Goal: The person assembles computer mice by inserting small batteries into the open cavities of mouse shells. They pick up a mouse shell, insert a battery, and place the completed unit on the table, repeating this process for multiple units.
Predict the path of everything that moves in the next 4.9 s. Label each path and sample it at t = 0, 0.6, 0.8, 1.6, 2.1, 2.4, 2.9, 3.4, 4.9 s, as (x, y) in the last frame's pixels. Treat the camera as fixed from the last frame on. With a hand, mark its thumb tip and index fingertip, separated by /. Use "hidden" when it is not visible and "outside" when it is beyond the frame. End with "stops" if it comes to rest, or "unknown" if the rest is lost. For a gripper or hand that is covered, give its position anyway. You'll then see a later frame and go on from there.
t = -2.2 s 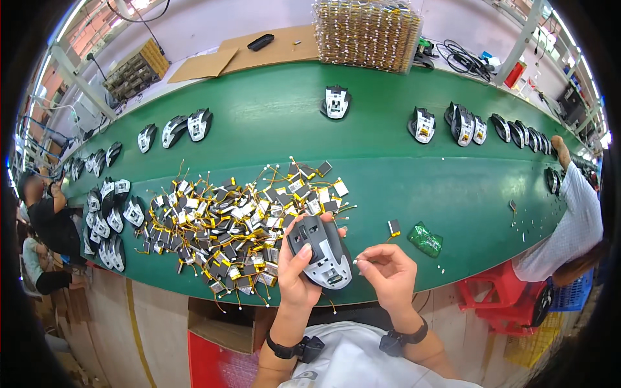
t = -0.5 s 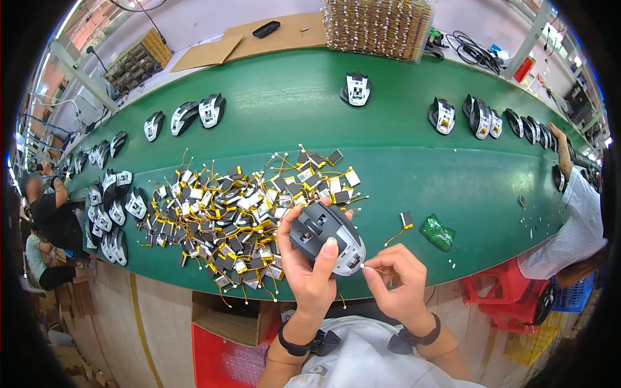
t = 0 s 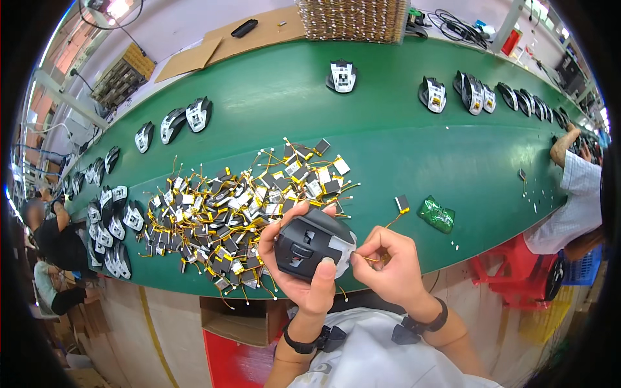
black and silver mouse shell: (314, 246) (336, 270) (325, 256) (308, 237) (312, 239) (317, 243) (313, 237) (317, 238) (314, 228)
small wired battery with yellow tape: (383, 259) (376, 257) (377, 257) (377, 255) (375, 256) (374, 256) (374, 258) hidden (345, 246)
left hand: (332, 264)/(271, 219) (364, 290)/(294, 263) (350, 278)/(271, 236) (320, 250)/(264, 209) (329, 255)/(268, 211) (338, 262)/(278, 213) (323, 250)/(279, 202) (327, 254)/(289, 201) (307, 229)/(284, 197)
right hand: (352, 258)/(365, 258) (347, 258)/(355, 258) (346, 254)/(355, 256) (346, 252)/(352, 249) (343, 257)/(354, 257) (344, 258)/(357, 258) (345, 251)/(352, 247) (347, 258)/(340, 261) (347, 252)/(353, 240)

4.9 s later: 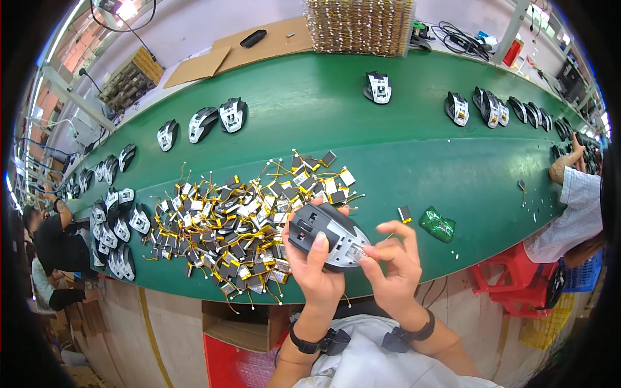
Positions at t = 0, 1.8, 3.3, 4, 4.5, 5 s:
black and silver mouse shell: (329, 236) (348, 234) (389, 214) (433, 105) (441, 117) (441, 117)
black and silver mouse shell: (377, 87) (377, 87) (377, 87) (377, 87) (419, 78) (307, 131)
small wired battery with yellow tape: (357, 253) (368, 249) (398, 237) (442, 112) (450, 125) (450, 125)
left hand: (323, 237)/(301, 207) (335, 222)/(335, 200) (367, 202)/(359, 183) (421, 92)/(401, 89) (402, 91)/(374, 77) (298, 115)/(302, 96)
right hand: (358, 259)/(365, 247) (384, 268)/(374, 257) (396, 256)/(389, 244) (376, 246)/(379, 234) (370, 250)/(377, 232) (366, 236)/(369, 229)

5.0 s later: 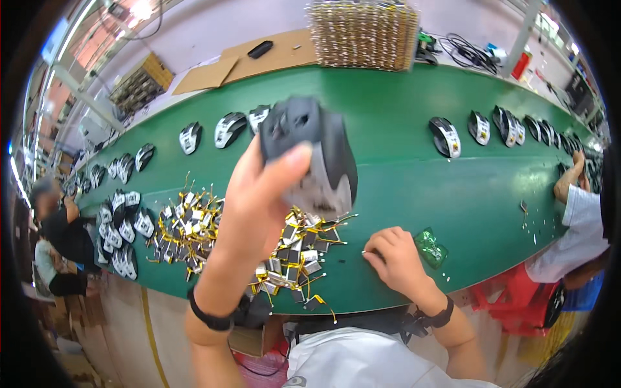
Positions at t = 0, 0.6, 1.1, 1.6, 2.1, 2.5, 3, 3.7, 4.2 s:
black and silver mouse shell: (310, 158) (307, 258) (314, 263) (312, 266) (314, 270) (310, 274) stops
left hand: (298, 149)/(306, 124) (278, 246)/(316, 225) (282, 250)/(323, 234) (283, 252)/(321, 236) (279, 255)/(320, 234) (281, 255)/(321, 234) (273, 259)/(317, 239) (285, 258)/(324, 244) (278, 265)/(318, 242)
right hand: (367, 257)/(371, 250) (361, 278)/(359, 271) (357, 287)/(354, 281) (362, 283)/(357, 280) (369, 279)/(368, 273) (346, 297)/(349, 291) (349, 294)/(350, 288) (355, 305)/(345, 297) (354, 311)/(342, 300)

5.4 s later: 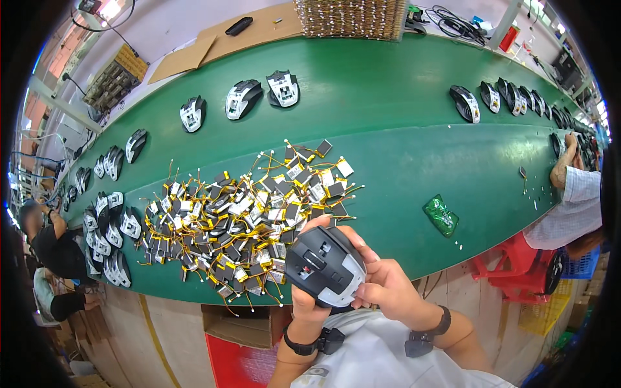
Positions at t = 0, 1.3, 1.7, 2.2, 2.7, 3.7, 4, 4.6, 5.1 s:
black and silver mouse shell: (325, 266) (313, 259) (320, 250) (310, 249) (324, 252) (330, 252) (325, 252) (319, 249) (322, 247)
small wired battery with yellow tape: hidden (368, 301) (378, 258) (343, 273) (348, 272) (354, 261) (351, 261) stops
left hand: (288, 291)/(324, 212) (271, 278)/(306, 208) (275, 252)/(318, 202) (265, 248)/(308, 204) (283, 233)/(329, 209) (287, 242)/(326, 215) (284, 243)/(324, 218) (277, 241)/(317, 214) (279, 234)/(322, 210)
right hand: (353, 289)/(345, 286) (364, 289)/(356, 285) (391, 267)/(389, 234) (353, 282)/(350, 271) (369, 278)/(354, 273) (358, 274)/(363, 264) (356, 272)/(359, 264) (365, 289)/(355, 270) (370, 287)/(352, 274)

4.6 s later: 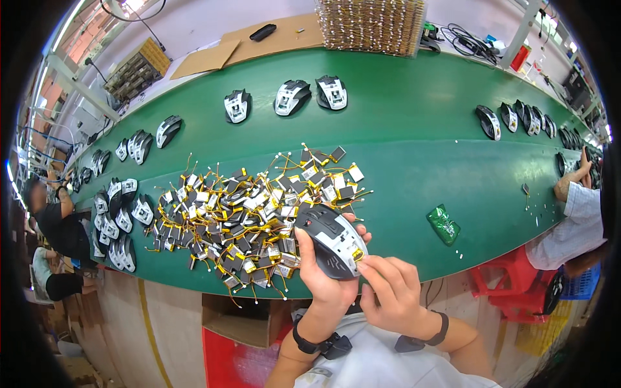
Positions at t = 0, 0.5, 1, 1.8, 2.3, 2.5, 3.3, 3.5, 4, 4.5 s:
black and silver mouse shell: (332, 241) (335, 238) (338, 236) (409, 122) stops
black and silver mouse shell: (331, 93) (331, 93) (331, 93) (331, 93) (360, 85) (365, 82) (299, 255) (308, 247) (322, 238) (332, 246)
small wired battery with yellow tape: (356, 254) (356, 255) (358, 256) (407, 132) stops
left hand: (292, 233)/(331, 211) (294, 227)/(335, 207) (296, 225)/(339, 202) (397, 105)/(388, 117) (356, 98)/(322, 85) (357, 102)/(338, 80) (264, 258)/(297, 238) (282, 250)/(309, 230) (299, 234)/(336, 207) (302, 231)/(342, 216)
right hand: (371, 285)/(363, 265) (375, 284)/(360, 268) (380, 284)/(364, 271) (365, 257)/(363, 239) (363, 201)/(367, 190) (371, 201)/(376, 197) (381, 223)/(382, 212) (368, 227)/(370, 219) (366, 273)/(366, 268) (375, 281)/(367, 270)

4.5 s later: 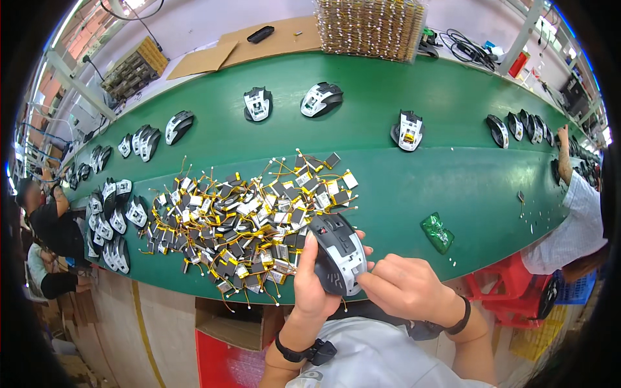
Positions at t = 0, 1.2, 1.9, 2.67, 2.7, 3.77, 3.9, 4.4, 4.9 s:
left hand: (303, 236)/(344, 222) (298, 235)/(343, 222) (295, 233)/(341, 220) (291, 236)/(337, 223) (291, 236)/(337, 222) (298, 234)/(337, 219) (295, 236)/(337, 218) (281, 264)/(320, 211) (285, 281)/(320, 216)
right hand: (377, 288)/(369, 277) (375, 279)/(372, 274) (377, 280)/(372, 270) (365, 277)/(364, 272) (364, 277)/(364, 272) (367, 290)/(359, 277) (369, 285)/(360, 273) (357, 284)/(354, 285) (352, 285)/(352, 291)

